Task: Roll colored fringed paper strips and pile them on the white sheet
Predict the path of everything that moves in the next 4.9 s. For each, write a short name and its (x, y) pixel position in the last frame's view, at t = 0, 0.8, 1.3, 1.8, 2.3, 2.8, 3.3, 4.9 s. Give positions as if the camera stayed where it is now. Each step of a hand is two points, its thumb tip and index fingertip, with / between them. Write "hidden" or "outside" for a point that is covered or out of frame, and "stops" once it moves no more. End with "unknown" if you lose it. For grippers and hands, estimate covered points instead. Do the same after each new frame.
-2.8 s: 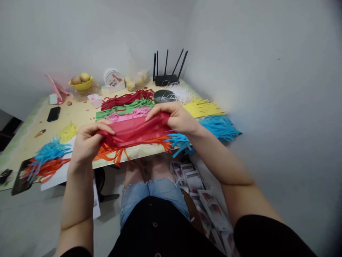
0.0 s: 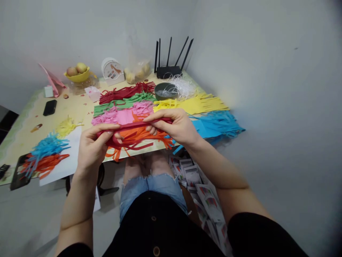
red fringed paper strip: (133, 126) (134, 130) (135, 129) (135, 131) (134, 135) (141, 135) stops
left hand: (117, 131)/(117, 128) (126, 137)/(125, 130) (121, 137)/(123, 135) (131, 134)/(131, 135) (126, 136)/(124, 137) (139, 138)/(141, 139) (133, 137)/(139, 134) (132, 126)/(133, 128)
right hand: (148, 123)/(144, 124) (147, 126)/(144, 125) (146, 126)/(145, 126) (142, 131)/(139, 130) (145, 132)/(140, 133) (148, 137)/(140, 141) (140, 134)/(139, 138) (163, 91)/(161, 92)

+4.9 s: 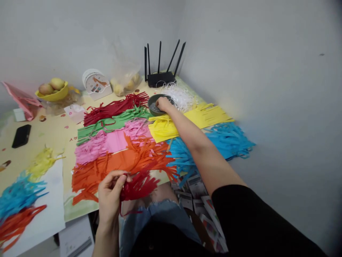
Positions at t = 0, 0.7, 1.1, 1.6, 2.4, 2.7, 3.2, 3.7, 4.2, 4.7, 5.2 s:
red fringed paper strip: (137, 186) (126, 229) (132, 238) (130, 244) (124, 213) (117, 230) outside outside outside outside outside
left hand: (125, 174)/(126, 176) (122, 184)/(120, 180) (127, 188)/(124, 178) (119, 190)/(114, 183) (117, 179)/(114, 175) (116, 187)/(112, 184) (115, 214)/(117, 215) (120, 221)/(121, 224) (122, 224)/(122, 225) (119, 225)/(115, 233) (115, 225)/(113, 226)
right hand: (158, 106)/(155, 106) (128, 188)/(126, 178) (126, 186)/(123, 183) (160, 101)/(158, 100) (145, 112)/(145, 112) (115, 196)/(118, 183) (115, 221)/(117, 208) (120, 240)/(123, 216) (120, 239)/(123, 214) (117, 240)/(117, 222) (113, 225)/(114, 227)

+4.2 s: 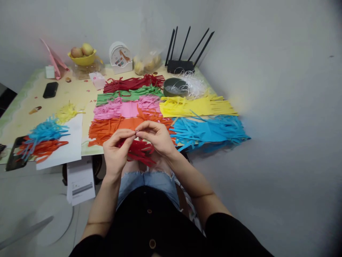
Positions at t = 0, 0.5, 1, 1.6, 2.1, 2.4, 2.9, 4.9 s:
red fringed paper strip: (138, 149) (138, 151) (136, 152) (125, 148) (121, 141) (58, 119) (49, 120) (49, 120)
left hand: (135, 136)/(135, 135) (133, 136)/(130, 138) (129, 137)/(128, 135) (118, 137)/(117, 139) (114, 133)/(111, 133) (54, 112)/(57, 112) (76, 112)/(76, 112) (67, 16)/(71, 16)
right hand: (135, 135)/(136, 131) (133, 136)/(132, 134) (129, 134)/(128, 138) (118, 132)/(120, 136) (114, 121)/(117, 127) (120, 119)/(119, 118) unknown

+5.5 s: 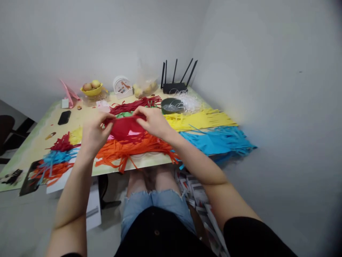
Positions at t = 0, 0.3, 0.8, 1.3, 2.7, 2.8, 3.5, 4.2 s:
red fringed paper strip: (126, 127) (130, 132) (148, 122) (152, 125) (146, 137) (145, 135) stops
left hand: (112, 121)/(115, 120) (120, 138)/(117, 121) (146, 130)/(148, 123) (143, 129)/(146, 128) (131, 143)/(126, 135) (132, 142)/(126, 127) (124, 140)/(123, 136) (130, 143)/(127, 136)
right hand: (137, 119)/(132, 118) (147, 122)/(142, 122) (152, 121)/(147, 122) (156, 121)/(155, 122) (169, 134)/(160, 135) (163, 134)/(157, 126) (160, 134)/(155, 134) (158, 136)/(154, 130)

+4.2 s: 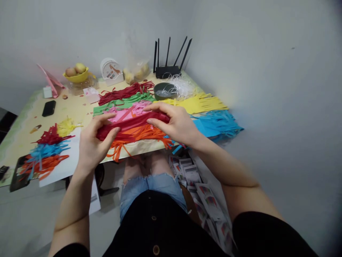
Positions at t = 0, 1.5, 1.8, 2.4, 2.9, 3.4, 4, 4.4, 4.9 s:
red fringed paper strip: (133, 122) (134, 127) (132, 127) (136, 140) (137, 144) (142, 146) (134, 127) (143, 138) (138, 133)
left hand: (119, 130)/(115, 122) (125, 134)/(120, 133) (121, 132)/(121, 129) (130, 143)/(133, 140) (123, 142)/(129, 141) (124, 137)/(128, 133) (129, 120)/(129, 120) (133, 124)/(136, 131) (128, 122)/(129, 126)
right hand: (148, 121)/(143, 114) (144, 126)/(144, 124) (145, 128)/(139, 127) (147, 140)/(141, 144) (141, 149)/(131, 139) (127, 138)/(127, 140) (130, 120)/(128, 121) (161, 84)/(161, 87) (158, 85)/(157, 86)

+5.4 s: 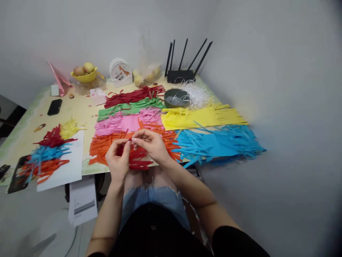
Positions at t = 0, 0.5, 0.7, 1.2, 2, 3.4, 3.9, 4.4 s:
red fringed paper strip: (137, 154) (135, 173) (136, 174) (133, 176) (4, 131) (55, 135) stops
left hand: (130, 142)/(129, 142) (129, 156)/(129, 153) (129, 159)/(128, 156) (130, 166)/(126, 163) (46, 133)/(50, 129) (133, 127)/(134, 127) (136, 126)/(134, 126) (130, 122)/(131, 123)
right hand: (132, 140)/(133, 138) (129, 156)/(131, 151) (129, 158)/(130, 152) (130, 162)/(130, 165) (136, 146)/(134, 147) (145, 123)/(143, 124) (145, 123)/(143, 122) (135, 130)/(132, 128)

